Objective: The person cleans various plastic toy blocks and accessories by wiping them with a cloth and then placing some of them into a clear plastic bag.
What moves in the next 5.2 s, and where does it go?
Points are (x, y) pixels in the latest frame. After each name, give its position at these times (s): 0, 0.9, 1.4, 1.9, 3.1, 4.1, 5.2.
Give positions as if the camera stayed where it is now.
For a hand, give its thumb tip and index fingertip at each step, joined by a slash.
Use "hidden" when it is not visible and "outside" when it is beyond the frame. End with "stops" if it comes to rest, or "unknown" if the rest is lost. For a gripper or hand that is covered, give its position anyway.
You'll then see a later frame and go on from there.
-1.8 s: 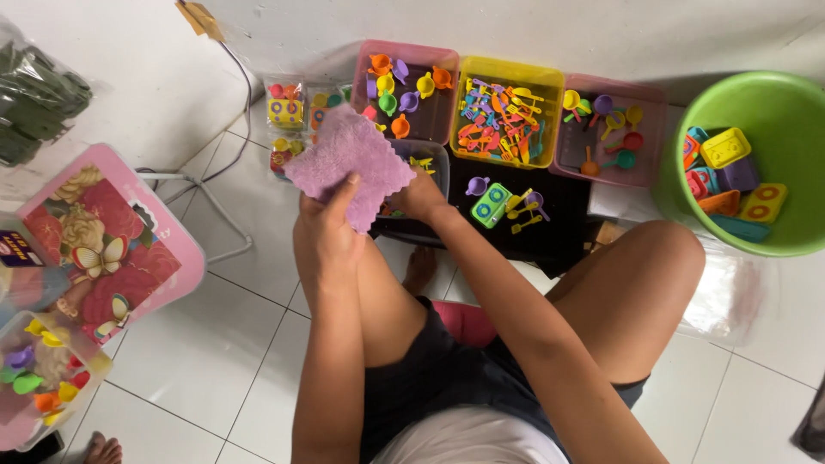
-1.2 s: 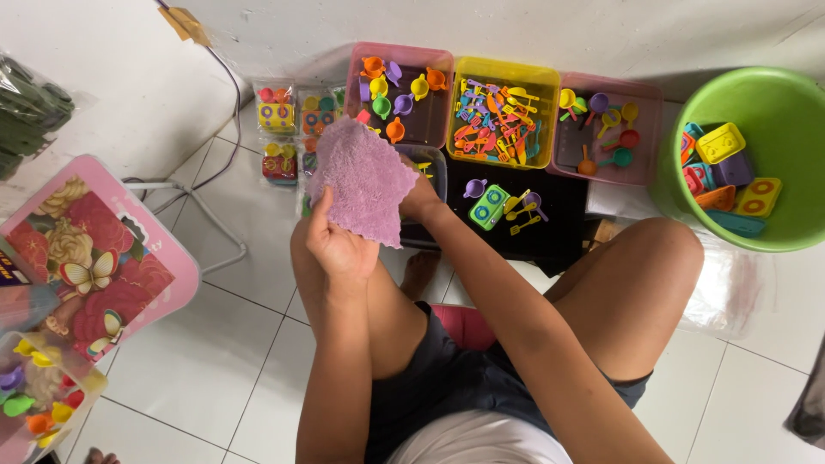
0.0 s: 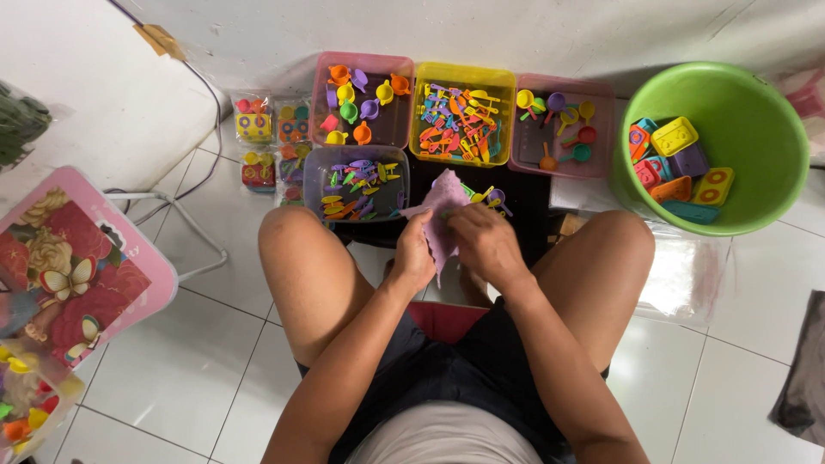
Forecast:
purple cleaning cloth: (441, 214) (443, 212) (438, 208) (436, 198) (439, 200) (438, 204) (440, 194)
small green toy utensil: (450, 219) (442, 214) (438, 211) (448, 200) (446, 212) hidden (490, 195)
left hand: (435, 207)/(451, 202) (431, 199)/(453, 198) (428, 198)/(449, 194) (431, 195)/(453, 193) (431, 206)/(447, 198) (430, 192)/(445, 188) (430, 212)/(433, 198)
right hand: (453, 227)/(447, 225) (443, 220)/(436, 220) (445, 221)/(439, 221) (456, 208)/(448, 209) (446, 217)/(447, 217) (448, 213)/(442, 214) (484, 195)/(494, 186)

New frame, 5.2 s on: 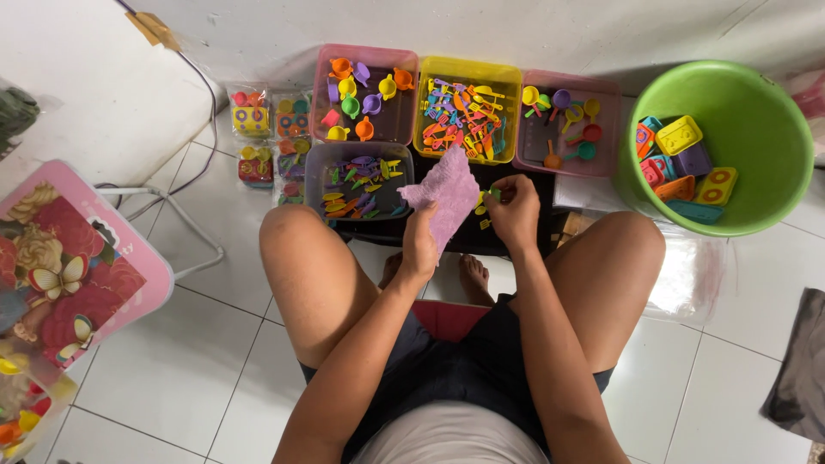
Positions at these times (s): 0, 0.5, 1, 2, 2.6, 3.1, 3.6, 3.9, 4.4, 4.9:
purple cleaning cloth: (446, 193) (284, 132) (292, 151) (406, 176) (442, 188) stops
small green toy utensil: (495, 193) (462, 195) (473, 213) hidden hidden hidden hidden hidden hidden hidden
small yellow toy utensil: hidden hidden hidden (404, 186) (445, 197) (456, 194) (457, 192) (452, 197) stops
left hand: (436, 211)/(439, 197) (244, 147)/(259, 124) (242, 157)/(262, 138) (385, 148)/(424, 143) (433, 193)/(453, 186) (443, 190)/(464, 183) (443, 191)/(463, 181) (439, 192)/(459, 182) stops
right hand: (491, 194)/(501, 185) (452, 199)/(453, 189) (368, 184)/(366, 189) (410, 202)/(405, 197) (455, 217)/(441, 211) (464, 203)/(454, 200) (464, 208)/(456, 201) (459, 210)/(450, 206) stops

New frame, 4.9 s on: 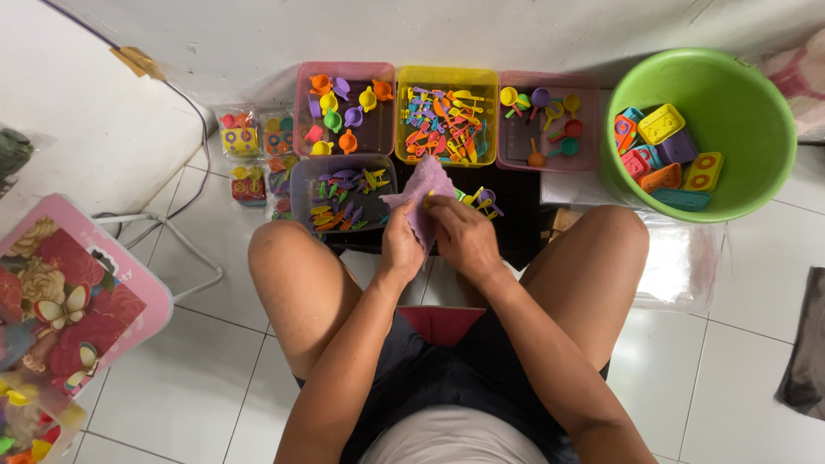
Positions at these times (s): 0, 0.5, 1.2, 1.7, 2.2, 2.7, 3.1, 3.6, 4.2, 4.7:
purple cleaning cloth: (421, 193) (421, 193) (425, 195) (425, 198) (425, 196) (431, 200) (426, 198) (420, 195) (358, 179) (337, 189)
small yellow toy utensil: (427, 198) (426, 196) (430, 199) (442, 189) (435, 196) (444, 188) (438, 192) (434, 193) (460, 196) (481, 211)
left hand: (415, 200)/(436, 189) (413, 199)/(436, 190) (415, 201)/(434, 191) (417, 195)/(439, 185) (416, 197)/(436, 187) (418, 198)/(439, 187) (417, 197)/(438, 186) (407, 194)/(430, 185) (349, 167)/(335, 170) (352, 182)/(307, 185)
right hand: (436, 215)/(426, 212) (433, 214)/(418, 208) (437, 213)/(422, 211) (440, 205)/(435, 198) (436, 211)/(426, 204) (445, 203)/(439, 200) (435, 210)/(428, 204) (435, 209)/(428, 201) (461, 199)/(456, 191) (519, 187)/(520, 178)

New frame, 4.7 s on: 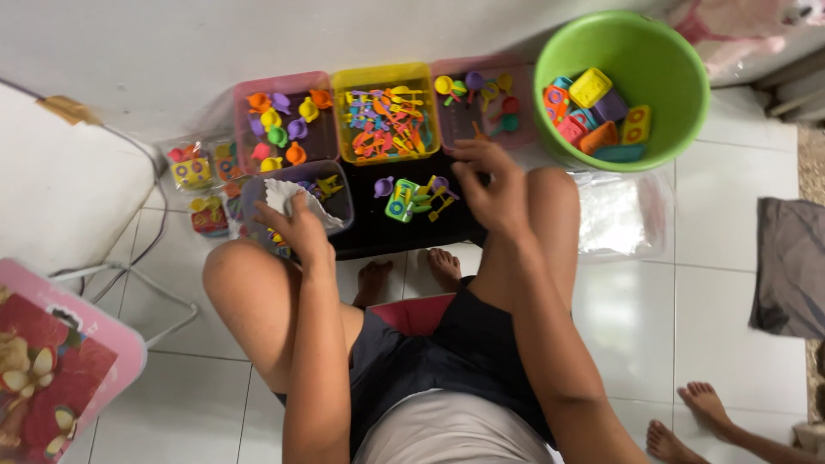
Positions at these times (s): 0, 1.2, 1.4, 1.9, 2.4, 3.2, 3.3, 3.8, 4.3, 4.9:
clear plastic bag: hidden (538, 175) (422, 198) (390, 199) (377, 187) (352, 198) (353, 198) (356, 199) (359, 198) (390, 197)
green toy stove: (404, 200) (404, 200) (404, 200) (404, 200) (404, 200) (410, 181) (412, 176) (415, 186) (412, 170) (448, 127)
left hand: (300, 191)/(258, 203) (382, 174)/(419, 174) (394, 174)/(404, 148) (360, 162)/(369, 154) (346, 156)/(354, 148) (347, 163)/(349, 158) (347, 164)/(349, 159) (351, 166)/(353, 161) (352, 168)/(354, 162) (391, 174)/(393, 169)
right hand: (454, 163)/(452, 154) (524, 184)/(518, 179) (407, 237)/(402, 233) (395, 168)/(416, 123) (409, 144)/(408, 147) (412, 184)/(403, 166) (416, 178)/(401, 161) (418, 184)/(410, 171) (417, 175)/(411, 169) (448, 120)/(459, 88)

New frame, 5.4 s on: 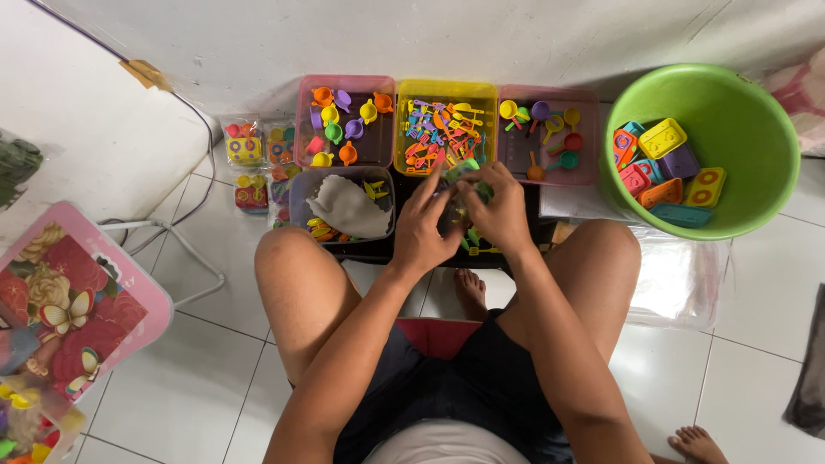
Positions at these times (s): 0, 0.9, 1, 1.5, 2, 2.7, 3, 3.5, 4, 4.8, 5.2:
clear plastic bag: (454, 206) (467, 220) (467, 220) (467, 219) (469, 218) (452, 182) (457, 205) stops
green toy stove: (469, 178) (492, 159) (491, 158) (515, 142) (488, 152) (464, 187) (466, 203) (476, 156) (470, 164) (470, 170) (471, 181)
left hand: (467, 211)/(461, 183) (459, 214)/(453, 203) (460, 215)/(455, 200) (459, 209)/(456, 196) (460, 209)/(458, 195) (465, 210)/(441, 174) (450, 199)/(443, 187) (451, 205)/(444, 194) (459, 202)/(453, 189) (453, 194)/(457, 189) (451, 194)/(454, 190)
right hand: (461, 183)/(462, 181) (508, 160)/(501, 147) (505, 159)/(498, 147) (524, 143)/(523, 131) (499, 156)/(491, 146) (465, 182)/(460, 182) (462, 201)/(459, 203) (493, 152)/(483, 142) (485, 161)/(474, 151) (484, 167)/(473, 161) (469, 188)/(466, 175)

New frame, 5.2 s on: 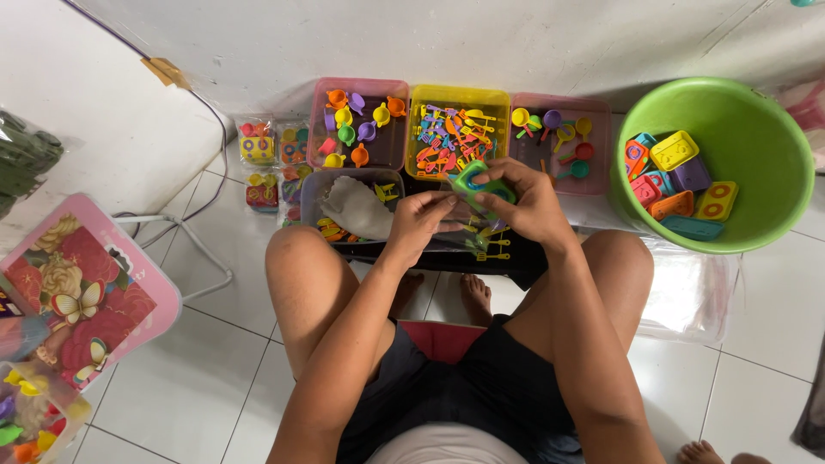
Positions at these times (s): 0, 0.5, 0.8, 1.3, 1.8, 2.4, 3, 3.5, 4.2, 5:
clear plastic bag: (464, 215) (467, 218) (469, 216) (448, 187) (453, 194) (447, 192) (462, 231) (467, 229) (477, 220) (470, 224)
green toy stove: (482, 186) (481, 173) (512, 154) (490, 188) (472, 182) (487, 203) (489, 187) (502, 185) (499, 175) (494, 181)
left hand: (461, 199)/(464, 195) (465, 207)/(464, 201) (465, 205)/(464, 200) (437, 187)/(436, 178) (466, 204)/(438, 162) (454, 194)/(435, 164) (459, 199)/(457, 183) (460, 209)/(460, 193) (475, 222)/(472, 195) (468, 201)/(473, 198)
right hand: (479, 193)/(476, 180) (487, 177)/(484, 167) (525, 154)/(524, 144) (462, 197)/(477, 181) (486, 177)/(475, 171) (476, 186)/(483, 191) (484, 192)/(488, 188) (494, 187)/(499, 186) (511, 169)/(510, 143) (506, 174)/(503, 149)

